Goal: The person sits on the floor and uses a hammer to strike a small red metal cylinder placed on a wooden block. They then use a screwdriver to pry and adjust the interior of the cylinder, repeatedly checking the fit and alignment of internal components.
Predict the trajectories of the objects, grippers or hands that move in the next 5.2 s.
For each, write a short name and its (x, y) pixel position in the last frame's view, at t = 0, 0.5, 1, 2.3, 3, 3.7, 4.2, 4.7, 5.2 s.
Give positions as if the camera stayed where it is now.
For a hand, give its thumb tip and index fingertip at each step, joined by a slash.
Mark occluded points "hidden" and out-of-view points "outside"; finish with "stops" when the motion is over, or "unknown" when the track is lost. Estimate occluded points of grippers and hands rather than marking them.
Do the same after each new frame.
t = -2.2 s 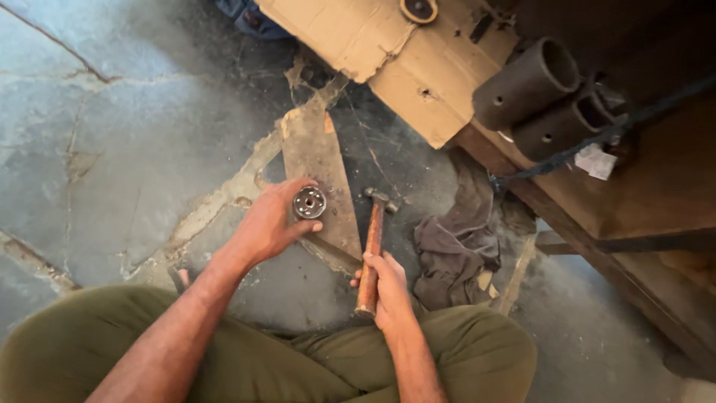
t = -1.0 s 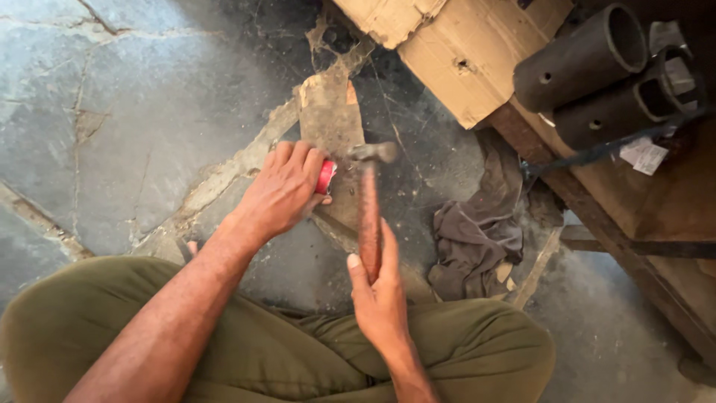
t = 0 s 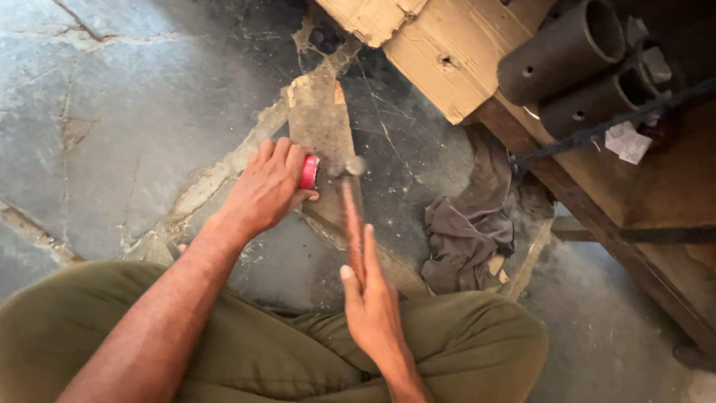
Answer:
small red metal cylinder: (308, 172) (305, 173) (305, 176) (282, 214) (290, 202) (313, 180) (306, 171) (319, 179) (321, 193)
ball-peen hammer with wooden handle: (352, 224) (350, 221) (343, 223) (370, 216) (387, 223) (392, 224) (344, 234) (381, 199) (366, 203)
left hand: (317, 199)/(307, 154) (314, 194)/(304, 152) (305, 191)/(303, 160) (288, 172)/(278, 155) (304, 175)/(300, 199) (309, 141)/(323, 174) (297, 141)/(316, 170) (306, 148)/(328, 171) (319, 170)/(330, 184)
right hand: (345, 266)/(375, 220) (341, 255)/(371, 212) (338, 261)/(367, 216) (358, 255)/(388, 218) (375, 246)/(394, 218) (380, 239)/(396, 218) (349, 274)/(369, 231) (376, 224)/(398, 200) (360, 222)/(366, 200)

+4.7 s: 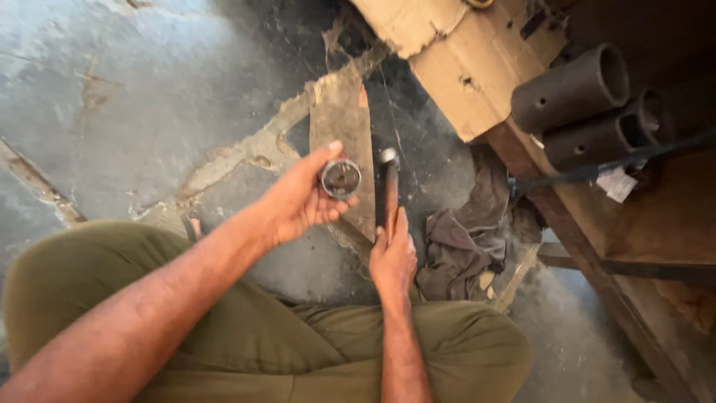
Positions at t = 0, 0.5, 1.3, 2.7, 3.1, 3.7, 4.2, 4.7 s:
small red metal cylinder: (340, 178) (341, 192) (347, 206) (346, 202) (341, 207) (341, 210) (344, 214) (336, 212)
left hand: (333, 148)/(348, 173) (343, 170)/(347, 185) (351, 190)/(353, 207) (356, 184)/(352, 205) (357, 187)/(345, 198) (351, 189)/(346, 207) (345, 187)/(348, 206) (335, 181)/(336, 201)
right hand: (382, 230)/(406, 210) (373, 225)/(381, 205) (355, 228)/(358, 223) (351, 231)/(365, 216) (359, 232)/(354, 227) (360, 232)/(368, 220) (340, 233)/(347, 224) (336, 241)/(342, 232)

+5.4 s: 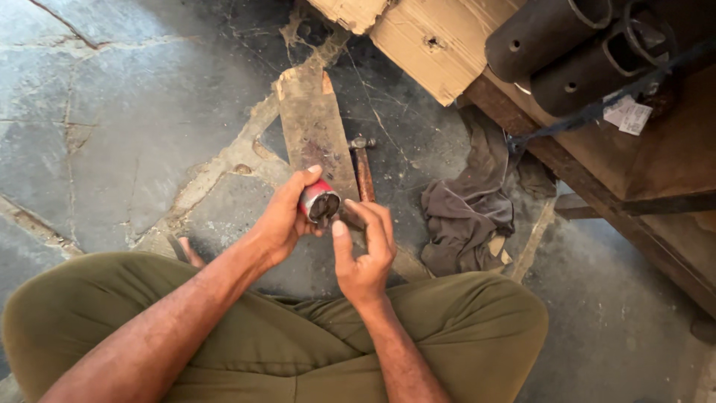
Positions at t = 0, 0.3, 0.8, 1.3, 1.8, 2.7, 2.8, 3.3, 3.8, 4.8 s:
small red metal cylinder: (319, 201) (319, 197) (312, 198) (323, 206) (321, 208) (326, 207) (328, 204) (339, 203) (334, 206) (323, 208)
left hand: (313, 168)/(326, 193) (312, 165)/(325, 191) (309, 164)/(318, 194) (324, 173)/(326, 207) (324, 176)/(325, 208) (324, 175)/(330, 204) (323, 174)/(333, 202) (330, 169)/(338, 208) (325, 169)/(330, 213) (311, 174)/(320, 207)
right hand: (338, 223)/(350, 202) (322, 235)/(328, 210) (365, 219)/(368, 205) (340, 222)/(343, 215) (318, 235)/(324, 213) (331, 232)/(338, 221) (339, 222)/(346, 215) (358, 221)/(365, 213) (347, 234)/(350, 225) (367, 225)/(361, 215)

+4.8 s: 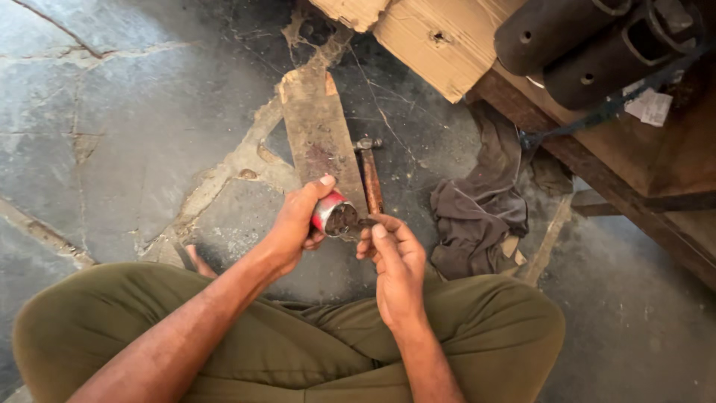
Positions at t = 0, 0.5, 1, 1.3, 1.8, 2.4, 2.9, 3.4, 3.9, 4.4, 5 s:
small red metal cylinder: (335, 214) (337, 217) (343, 226) (341, 224) (302, 191) (279, 166) (294, 181) (307, 172) (294, 171) (301, 168) (304, 168)
ball-peen hammer with wooden handle: (375, 204) (375, 204) (375, 204) (375, 204) (375, 204) (375, 204) (375, 204) (368, 195) (377, 190) (395, 203) (336, 218)
left hand: (321, 180)/(331, 214) (328, 182)/(338, 212) (339, 192)/(343, 219) (341, 194)/(343, 219) (295, 153)/(310, 171) (267, 130)/(269, 180) (287, 140)/(314, 173) (306, 167)/(299, 172) (281, 147)/(292, 174) (288, 154)/(279, 153) (288, 148)/(284, 152)
right hand: (380, 230)/(373, 220) (358, 232)/(371, 210) (364, 235)/(372, 214) (372, 237)/(370, 225) (337, 299)/(324, 301) (428, 226)/(430, 201) (375, 224)/(376, 203) (371, 216)/(383, 195) (376, 214)/(390, 190) (378, 247)/(399, 207) (341, 249)/(357, 214)

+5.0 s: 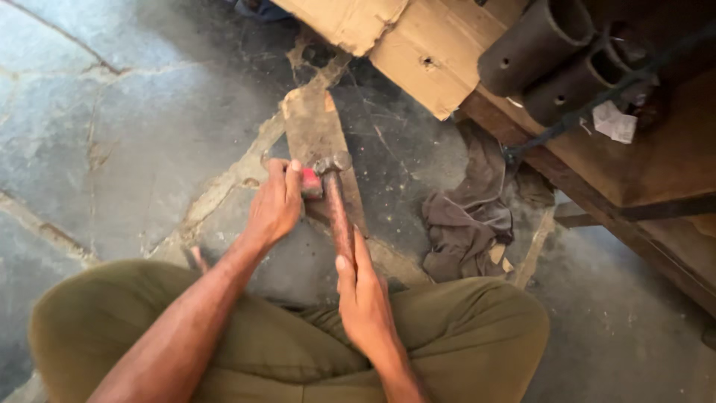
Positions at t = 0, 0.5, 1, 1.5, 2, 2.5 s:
small red metal cylinder: (310, 181) (308, 177) (277, 177) (292, 189) (304, 184) (311, 192)
ball-peen hammer with wooden handle: (340, 224) (353, 227) (386, 241) (375, 243) (373, 242) (385, 234)
left hand: (296, 163)/(291, 167) (293, 165)/(291, 165) (262, 139)/(297, 169) (282, 143)/(315, 181) (292, 153)/(312, 181) (315, 164)/(309, 199)
right hand: (344, 255)/(359, 223) (348, 263)/(370, 229) (387, 247)/(383, 233) (381, 247)/(373, 235) (379, 243)/(370, 235) (378, 250)/(382, 240)

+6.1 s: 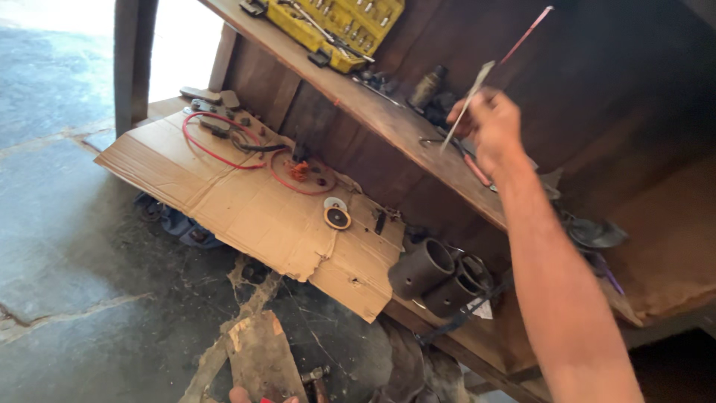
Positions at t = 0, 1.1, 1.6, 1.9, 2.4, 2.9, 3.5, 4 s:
small red metal cylinder: hidden hidden hidden hidden outside outside (280, 402) outside
flat-bladed tool with green and yellow handle: hidden (536, 208) (536, 208) (536, 208) (536, 208) (538, 203) outside outside
thin metal rod: (465, 109) (460, 166) (460, 166) (460, 166) (460, 166) (460, 166) hidden hidden
right hand: (472, 101)/(469, 99) (375, 272)/(385, 274) outside outside (540, 223)/(538, 211) (548, 217)/(555, 215) outside outside

